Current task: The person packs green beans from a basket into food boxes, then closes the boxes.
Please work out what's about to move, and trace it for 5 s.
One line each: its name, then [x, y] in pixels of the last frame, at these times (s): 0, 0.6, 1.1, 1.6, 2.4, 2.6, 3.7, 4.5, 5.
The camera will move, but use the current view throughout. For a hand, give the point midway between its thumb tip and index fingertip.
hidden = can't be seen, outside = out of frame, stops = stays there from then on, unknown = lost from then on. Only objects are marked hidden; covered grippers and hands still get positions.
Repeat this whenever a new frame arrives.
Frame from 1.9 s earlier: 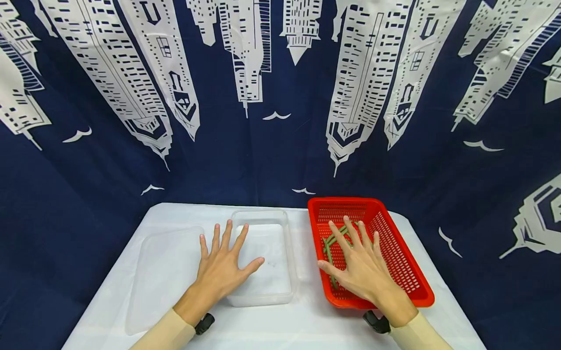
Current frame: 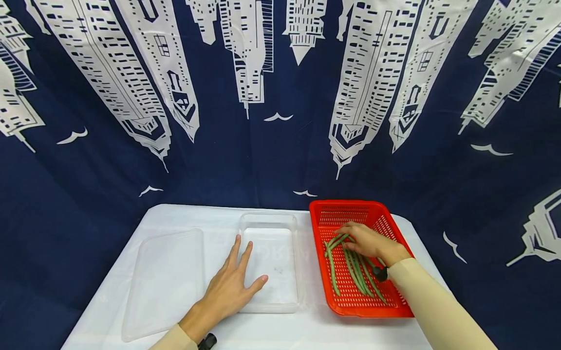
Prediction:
green bean: [337, 238] [336, 241] [336, 233] [331, 214] [291, 208] [283, 213] [264, 222] [268, 234] [268, 234]
right hand: [345, 240] [344, 241] [343, 232] [335, 215] [299, 211] [290, 214] [267, 223] [276, 218] [293, 215]

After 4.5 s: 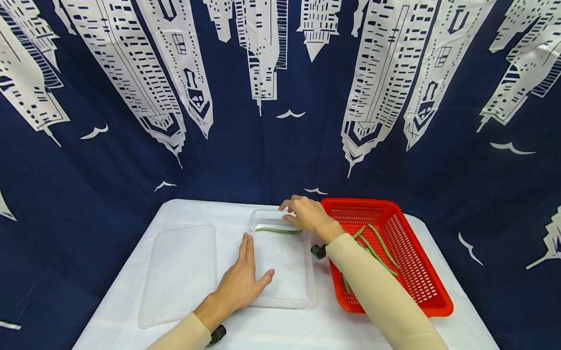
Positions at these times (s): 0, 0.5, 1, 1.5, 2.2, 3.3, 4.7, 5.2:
green bean: [344, 278] [344, 278] [344, 278] [344, 278] [341, 267] [344, 264] [341, 233] [331, 227]
right hand: [287, 215] [304, 213] [326, 217] [340, 233] [341, 257] [344, 254] [346, 232] [335, 225]

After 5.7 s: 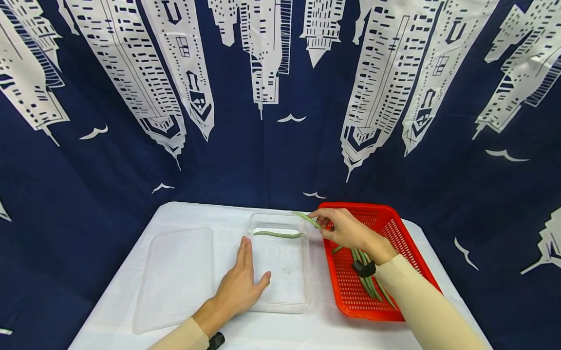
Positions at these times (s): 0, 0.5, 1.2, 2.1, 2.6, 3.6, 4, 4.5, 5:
green bean: [317, 226] [302, 222] [285, 223] [278, 228] [278, 230] [277, 249] stops
right hand: [320, 225] [308, 223] [291, 223] [283, 228] [284, 230] [293, 224] [306, 222] [329, 224] [344, 234]

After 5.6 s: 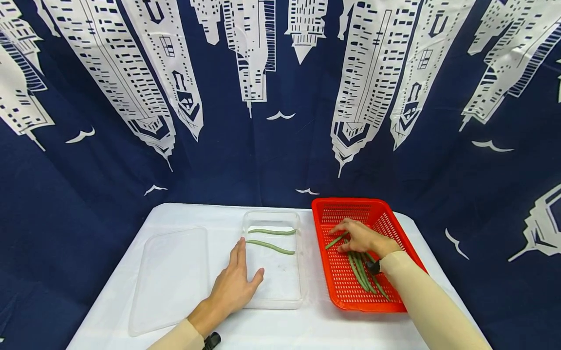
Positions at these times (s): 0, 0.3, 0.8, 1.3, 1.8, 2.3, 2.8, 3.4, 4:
green bean: [338, 239] [339, 239] [341, 241] [338, 233] [336, 220] [321, 216] [293, 217] [273, 221] [266, 224]
right hand: [339, 243] [340, 243] [343, 242] [340, 234] [337, 221] [322, 217] [298, 217] [276, 221] [270, 224]

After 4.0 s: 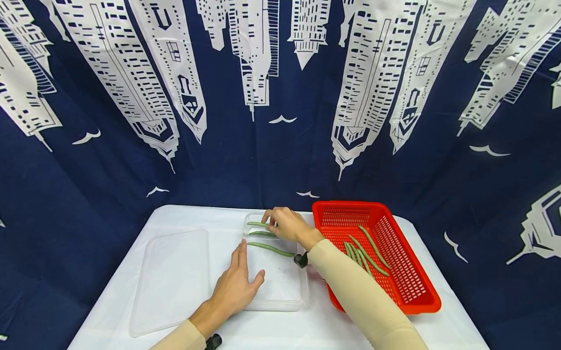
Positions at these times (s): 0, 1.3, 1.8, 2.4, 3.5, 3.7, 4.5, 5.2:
green bean: [267, 226] [272, 244] stops
green bean: [367, 258] [367, 258] hidden hidden [369, 261] [369, 260] [365, 251] [346, 238]
right hand: [271, 226] [288, 222] [317, 220] [347, 226] [366, 248] [365, 249] [362, 242] [346, 230]

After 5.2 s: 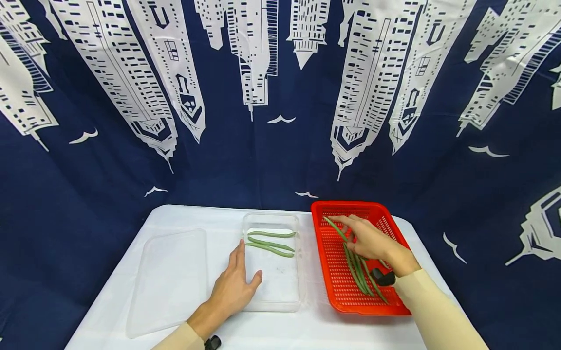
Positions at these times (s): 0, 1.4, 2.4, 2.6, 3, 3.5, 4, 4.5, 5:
green bean: [345, 238] [277, 239] [270, 246] stops
right hand: [345, 231] [278, 237] [270, 244] [272, 242] [279, 238] [292, 233] [323, 229] [353, 240] [363, 259]

